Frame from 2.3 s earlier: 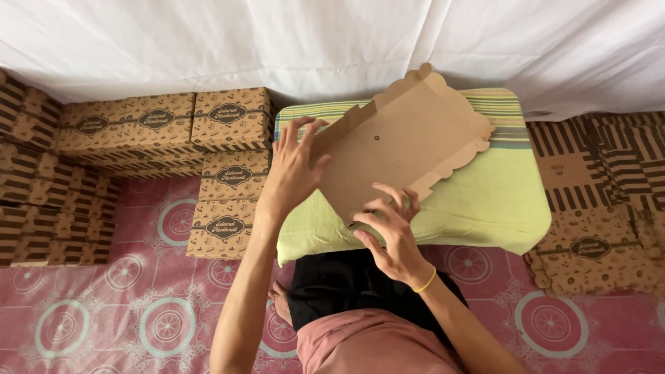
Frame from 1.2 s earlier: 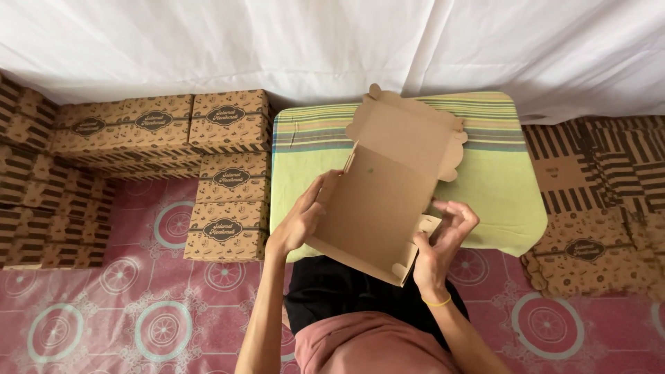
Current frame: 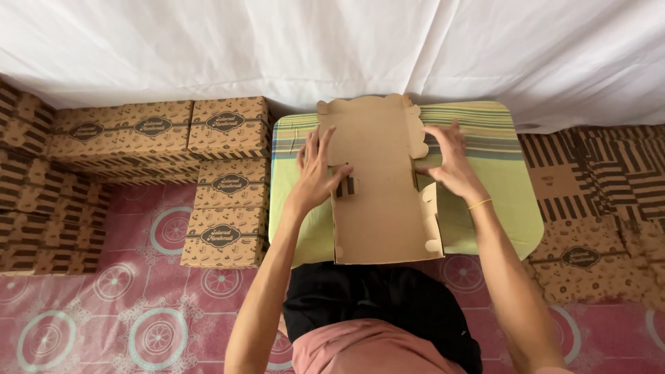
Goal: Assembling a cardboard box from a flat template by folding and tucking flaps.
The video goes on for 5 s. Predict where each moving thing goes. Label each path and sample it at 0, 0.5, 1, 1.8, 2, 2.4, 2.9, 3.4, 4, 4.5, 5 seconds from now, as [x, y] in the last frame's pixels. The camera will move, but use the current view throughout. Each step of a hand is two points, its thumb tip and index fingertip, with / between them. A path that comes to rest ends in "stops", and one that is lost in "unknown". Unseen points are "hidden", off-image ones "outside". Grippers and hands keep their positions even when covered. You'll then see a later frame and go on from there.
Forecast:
left hand: [355, 165]/[335, 126] [359, 154]/[340, 114] [360, 149]/[340, 106] [365, 147]/[344, 107] [369, 144]/[345, 111] [372, 146]/[347, 115] [372, 144]/[348, 112] [372, 143]/[348, 112] [372, 142]/[349, 111] [364, 133]/[344, 101] [345, 187]/[328, 154]
right hand: [420, 170]/[422, 131] [400, 156]/[406, 121] [406, 110]/[405, 87] [397, 99]/[394, 98] [401, 102]/[393, 100] [399, 111]/[392, 101] [413, 112]/[399, 96] [395, 134]/[395, 109] [391, 138]/[392, 109] [396, 132]/[398, 102] [432, 159]/[424, 143]

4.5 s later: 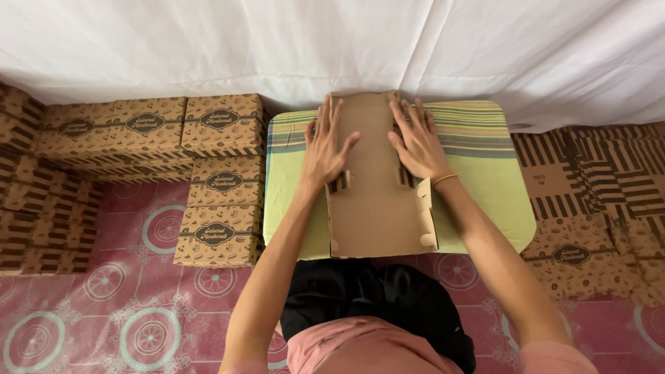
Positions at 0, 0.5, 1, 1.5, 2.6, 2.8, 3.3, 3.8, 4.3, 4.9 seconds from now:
brown cardboard box with striped sides: [374, 177] [374, 174] [373, 175] [373, 178] [367, 154] [370, 155] [371, 148] stops
left hand: [359, 133]/[340, 101] [341, 187]/[323, 154] [353, 194]/[341, 160] [342, 194]/[332, 178] [329, 154]/[338, 159] [327, 158]/[341, 159] [319, 158]/[335, 163] [328, 147]/[336, 133] [396, 162]/[413, 155] [394, 168]/[412, 149]
right hand: [391, 132]/[393, 102] [427, 158]/[419, 142] [422, 178]/[418, 153] [428, 180]/[426, 160] [415, 147]/[417, 130] [417, 147]/[421, 131] [418, 160]/[414, 134] [411, 161]/[411, 139] [410, 158]/[415, 145] [418, 155]/[418, 144]

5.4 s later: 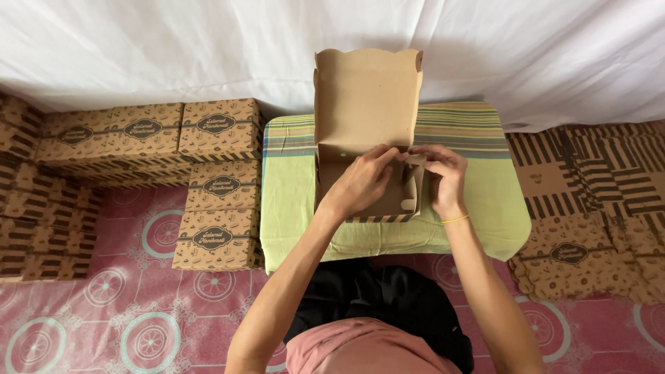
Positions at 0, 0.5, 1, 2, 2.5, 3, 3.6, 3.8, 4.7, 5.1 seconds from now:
left hand: [390, 169]/[401, 160] [392, 169]/[404, 164] [389, 167]/[402, 162] [393, 167]/[402, 162] [392, 167]/[405, 161] [392, 169]/[406, 161] [402, 158]/[402, 160] [404, 159]/[401, 160] [398, 159]/[396, 171] [394, 156]/[391, 171]
right hand: [421, 164]/[412, 146] [413, 163]/[406, 154] [414, 163]/[417, 149] [408, 160]/[412, 153] [407, 162]/[410, 154] [406, 160]/[409, 154] [408, 159]/[410, 154] [408, 159]/[411, 155] [404, 165]/[407, 155] [410, 159]/[410, 156]

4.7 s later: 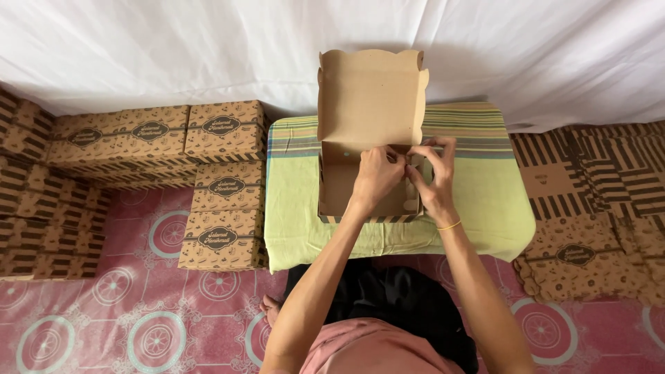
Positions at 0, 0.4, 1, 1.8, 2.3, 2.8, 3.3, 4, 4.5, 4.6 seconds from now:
left hand: [401, 159]/[399, 172] [397, 157]/[394, 172] [402, 159]/[403, 161] [401, 167]/[391, 173] [316, 147]/[312, 142] [319, 151]/[320, 149] [309, 157]/[314, 154] [320, 165]/[316, 155] stops
right hand: [407, 166]/[410, 155] [412, 160]/[413, 156] [410, 161]/[410, 155] [411, 159]/[410, 168] [409, 164]/[408, 171] [399, 147]/[395, 143] [330, 153]/[320, 152] [331, 158]/[321, 151] [326, 160]/[322, 160] [326, 161]/[319, 155]

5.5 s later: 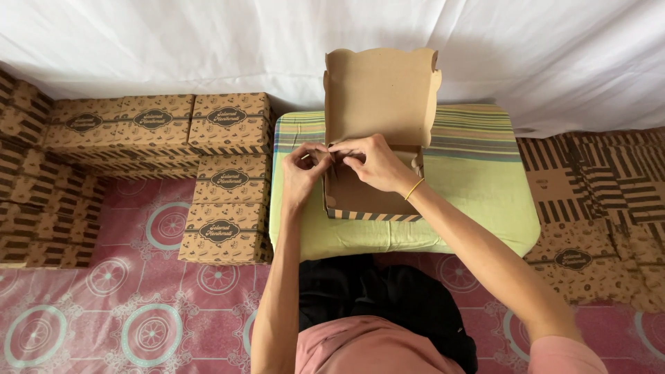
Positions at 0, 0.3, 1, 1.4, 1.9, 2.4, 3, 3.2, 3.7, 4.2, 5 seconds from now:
brown cardboard box with striped sides: [377, 148] [378, 148] [378, 148] [378, 147] [377, 147] [378, 148] [377, 148] [377, 149] [377, 149] [354, 143] [391, 152]
left hand: [334, 157]/[326, 150] [329, 154]/[327, 148] [340, 168]/[331, 148] [339, 167]/[332, 148] [338, 168]/[331, 150] [338, 162]/[333, 145] [332, 158]/[330, 148] [332, 158]/[331, 148] [329, 151]/[334, 149] [320, 151]/[329, 156] [319, 146]/[329, 143]
right hand: [343, 159]/[329, 148] [346, 159]/[331, 149] [344, 165]/[338, 155] [343, 160]/[335, 150] [339, 160]/[337, 156] [346, 161]/[339, 159] [348, 169]/[339, 162] [348, 170]/[340, 162] [352, 185]/[352, 171] [394, 214]/[372, 209] [448, 103]/[425, 98]

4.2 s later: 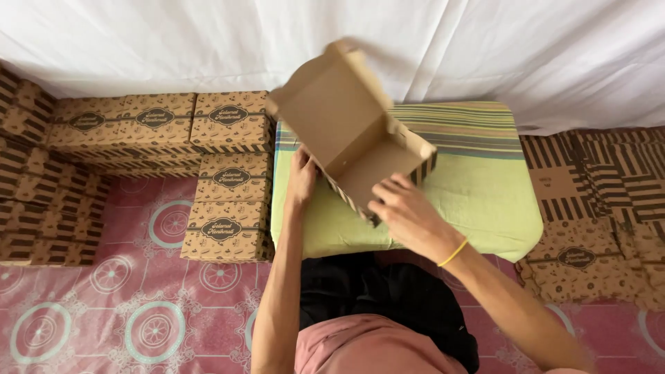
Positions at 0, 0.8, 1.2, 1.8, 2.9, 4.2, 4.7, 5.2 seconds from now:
brown cardboard box with striped sides: [355, 140] [393, 150] [378, 132] [378, 135] [377, 131] stops
left hand: [321, 148]/[330, 154] [320, 143]/[330, 140] [337, 156]/[336, 141] [332, 179]/[341, 172] [337, 192]/[332, 182] [328, 184]/[325, 158] [329, 182]/[319, 156] [333, 181]/[321, 157]
right hand: [395, 211]/[373, 207] [450, 99]/[426, 94] [428, 112]/[403, 103] [422, 202]/[416, 180] [420, 184]/[417, 186] [352, 192]/[332, 181] stops

